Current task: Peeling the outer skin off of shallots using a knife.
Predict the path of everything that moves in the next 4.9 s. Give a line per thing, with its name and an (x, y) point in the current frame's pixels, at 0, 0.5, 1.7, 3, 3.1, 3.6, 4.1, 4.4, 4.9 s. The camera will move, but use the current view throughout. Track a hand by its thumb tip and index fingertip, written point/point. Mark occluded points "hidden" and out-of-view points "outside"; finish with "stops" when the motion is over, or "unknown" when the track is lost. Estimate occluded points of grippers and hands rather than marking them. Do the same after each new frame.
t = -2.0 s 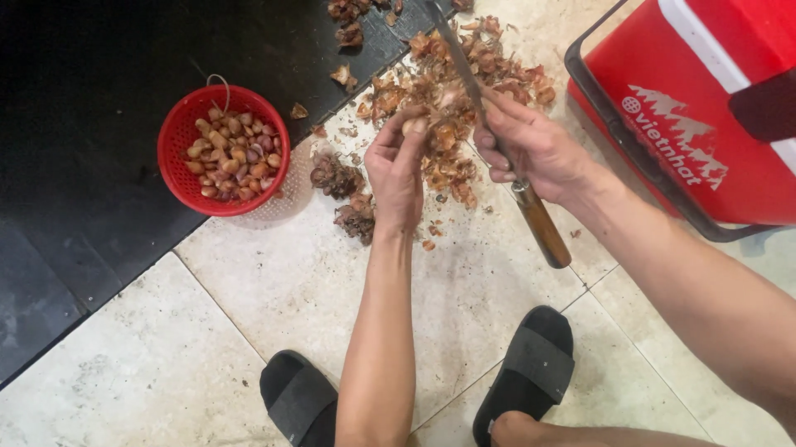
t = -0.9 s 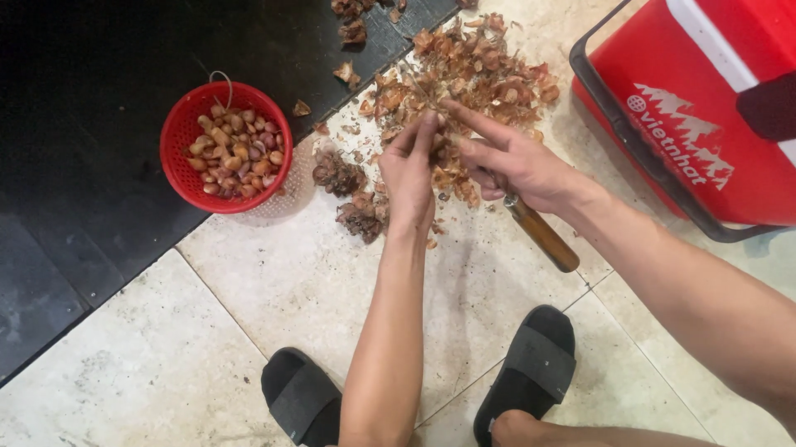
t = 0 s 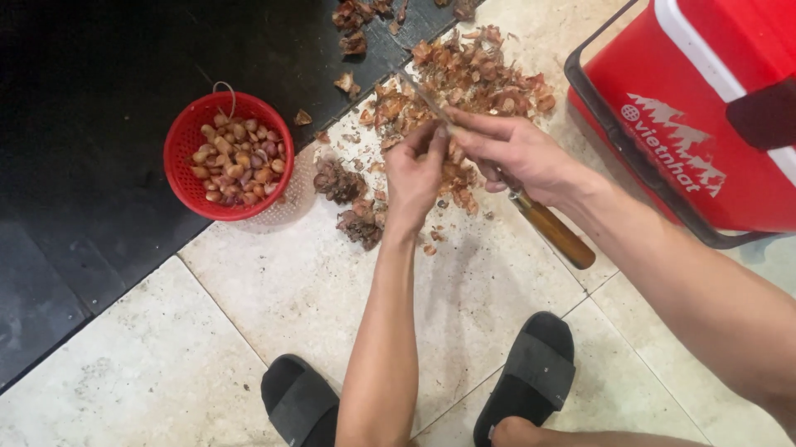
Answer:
knife with wooden handle: (489, 164) (495, 177) (488, 176) (509, 174) (506, 174) (504, 180) stops
small shallot: (439, 129) (412, 148) (431, 130) (210, 137) hidden hidden hidden hidden hidden
small shallot: hidden hidden hidden hidden hidden (358, 221) (393, 143) (398, 151) (409, 149)
left hand: (444, 132)/(448, 120) (393, 132)/(407, 126) (421, 133)/(434, 123) (214, 131)/(224, 115) (279, 131)/(274, 118) (376, 216)/(349, 214) (409, 144)/(404, 143) (390, 124)/(412, 152) (400, 134)/(415, 131)
right hand: (463, 141)/(443, 119) (477, 154)/(458, 119) (464, 155)/(439, 125) (479, 143)/(476, 114) (474, 142)/(472, 113) (466, 153)/(468, 122) (466, 153)/(459, 119) (464, 158)/(457, 120) (465, 160)/(456, 122)

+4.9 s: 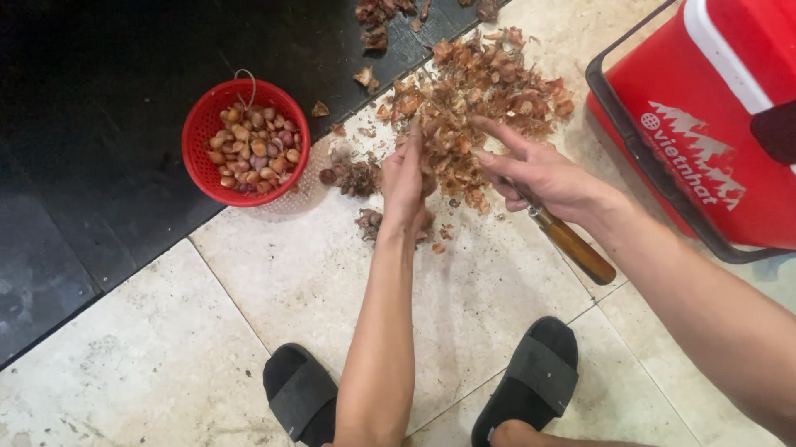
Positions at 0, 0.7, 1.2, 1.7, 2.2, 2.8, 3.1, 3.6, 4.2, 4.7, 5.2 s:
knife with wooden handle: (515, 185) (505, 172) (495, 175) (532, 166) (516, 173) (489, 180) (487, 178) (488, 177) (488, 172) (487, 169) (478, 164)
small shallot: (424, 147) (449, 126) (444, 139) (436, 144) (438, 132) (439, 143) (433, 141) (432, 137) stops
left hand: (417, 131)/(432, 130) (443, 140)/(445, 123) (449, 148)/(440, 126) (428, 142)/(431, 123) (425, 140)/(423, 114) (432, 144)/(432, 123) (428, 141)/(432, 121) (431, 139)/(433, 120) (425, 132)/(427, 109) (439, 139)/(438, 115) (432, 138)/(428, 111)
right hand: (482, 159)/(473, 121) (488, 148)/(468, 117) (471, 152)/(462, 120) (501, 129)/(507, 94) (484, 145)/(480, 112) (464, 173)/(455, 119) (460, 174)/(453, 116) (465, 174)/(452, 118) (467, 168)/(448, 117) (463, 179)/(455, 107) (457, 174)/(447, 106)

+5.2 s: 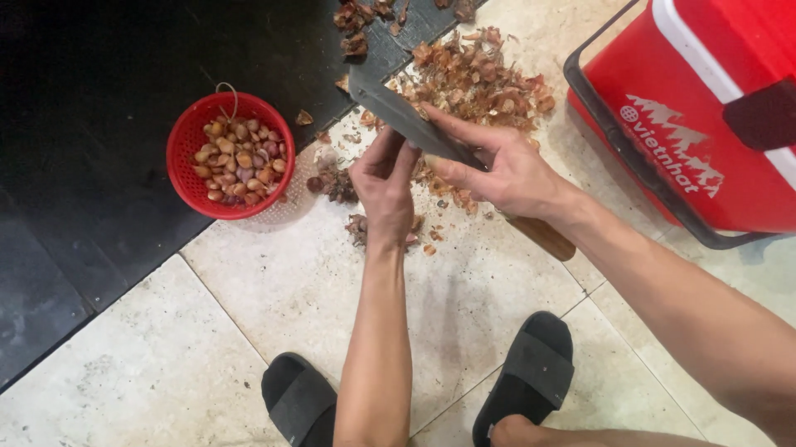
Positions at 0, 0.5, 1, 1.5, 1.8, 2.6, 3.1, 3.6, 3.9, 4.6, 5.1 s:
knife with wooden handle: (460, 165) (487, 154) (515, 135) (493, 171) (490, 169) (490, 174) (486, 188) (489, 167) (485, 181) stops
small shallot: (408, 139) (430, 110) (421, 122) (432, 121) (430, 138) (436, 129) (412, 131) (415, 135) (423, 142) (315, 166) (393, 133)
left hand: (414, 141)/(408, 114) (431, 133)/(416, 94) (405, 133)/(403, 107) (426, 138)/(424, 107) (417, 148)/(423, 124) (430, 136)/(427, 115) (417, 125)/(422, 120) (407, 123)/(410, 118) (409, 121)/(430, 134) (279, 146)/(314, 128) (395, 135)/(395, 119)
right hand: (439, 176)/(427, 109) (486, 132)/(451, 104) (507, 108)/(478, 78) (480, 154)/(446, 106) (494, 147)/(453, 144) (473, 156)/(440, 124) (463, 150)/(439, 122) (473, 135)/(462, 147) (464, 158)/(435, 133) (466, 150)/(438, 132) (465, 157)/(438, 131)

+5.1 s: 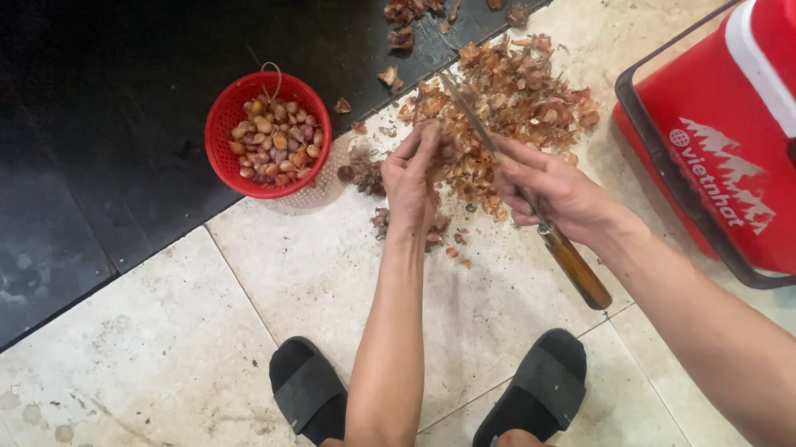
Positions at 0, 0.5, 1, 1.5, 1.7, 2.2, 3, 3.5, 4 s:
knife with wooden handle: (524, 191) (525, 187) (525, 188) (525, 187) (524, 195) (513, 181) (534, 193) (556, 208) (565, 202)
small shallot: (433, 134) (437, 141) (424, 141) (445, 134) (455, 132) (454, 139) hidden hidden hidden
bunch of unpeeled shallots: (367, 173) (367, 173) (367, 173) (367, 173) (367, 173) (367, 173) (367, 173) (404, 156) (455, 174)
left hand: (435, 136)/(436, 120) (413, 126)/(449, 136) (415, 125)/(428, 127) (430, 125)/(451, 129) (439, 127)/(453, 132) (447, 135)/(457, 126) (364, 148)/(347, 148) (419, 159)/(400, 128) (432, 141)/(463, 150)
right hand: (508, 166)/(480, 137) (512, 161)/(484, 133) (511, 157)/(484, 133) (514, 156)/(486, 125) (501, 163)/(481, 128) (482, 176)/(484, 112) (506, 148)/(494, 127) (538, 179)/(579, 132) (452, 189)/(458, 153)

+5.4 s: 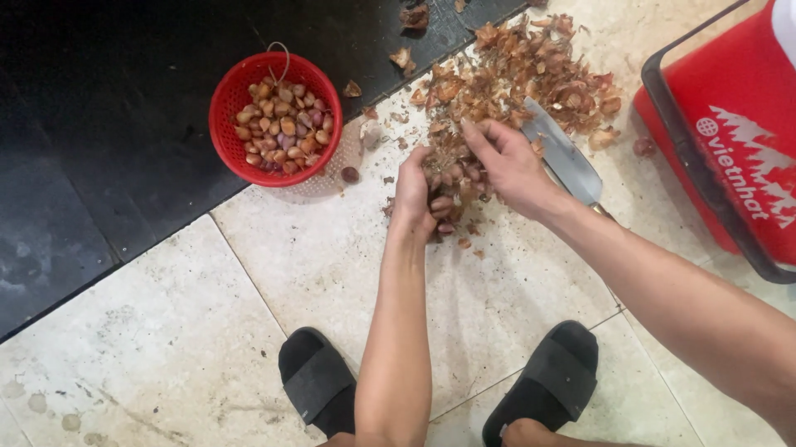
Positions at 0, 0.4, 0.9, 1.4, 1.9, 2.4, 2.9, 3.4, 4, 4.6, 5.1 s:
bunch of unpeeled shallots: (445, 176) (406, 206) (360, 223) (366, 204) (355, 195) (365, 198) (355, 202) (367, 200) (372, 195) stops
left hand: (424, 146)/(447, 173) (392, 173)/(406, 198) (337, 196)/(373, 208) (341, 178)/(376, 183) (374, 181)/(367, 184) (354, 187)/(361, 187) (345, 189)/(358, 188) (347, 181)/(384, 179) (354, 182)/(389, 179) (342, 182)/(385, 187) (341, 182)/(377, 179)
right hand: (465, 129)/(461, 148) (414, 193)/(407, 183) (384, 183)/(378, 162) (364, 196)/(366, 190) (370, 174)/(376, 189) (368, 192)/(372, 194) (382, 168)/(388, 186) (366, 193)/(361, 191) (372, 177)/(378, 191) (371, 183)/(372, 189) (380, 165)/(383, 188)

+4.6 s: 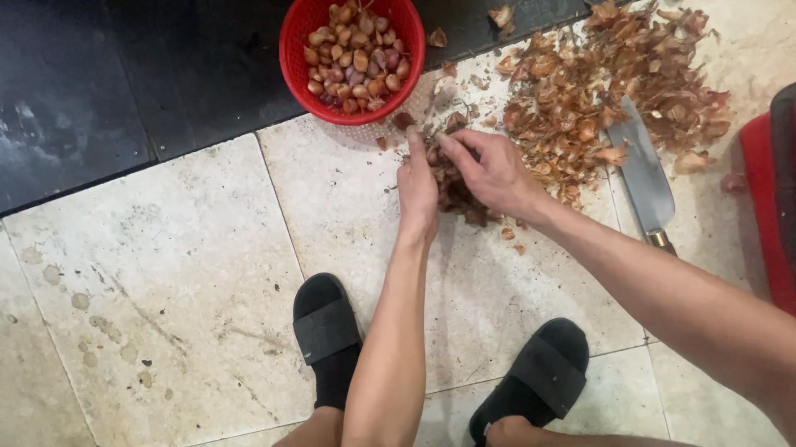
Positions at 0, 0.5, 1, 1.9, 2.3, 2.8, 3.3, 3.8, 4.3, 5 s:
bunch of unpeeled shallots: (438, 155) (439, 157) (449, 150) (450, 148) (428, 149) (476, 153) (455, 153) (483, 143) (490, 155) (479, 157)
left hand: (410, 137)/(450, 154) (407, 137)/(445, 144) (447, 136)/(447, 140) (443, 139)/(451, 135) (437, 149)/(428, 134) (478, 151)/(470, 138) (448, 138)/(461, 140) (469, 131)/(485, 134) (492, 147)/(493, 136) (471, 138)/(483, 130)
right hand: (445, 145)/(441, 152) (457, 128)/(451, 155) (463, 125)/(450, 127) (456, 141)/(455, 132) (478, 142)/(478, 121) (496, 165)/(505, 164) (498, 116)/(495, 141) (488, 135)/(491, 138) (501, 122)/(498, 135) (590, 91)/(608, 65)

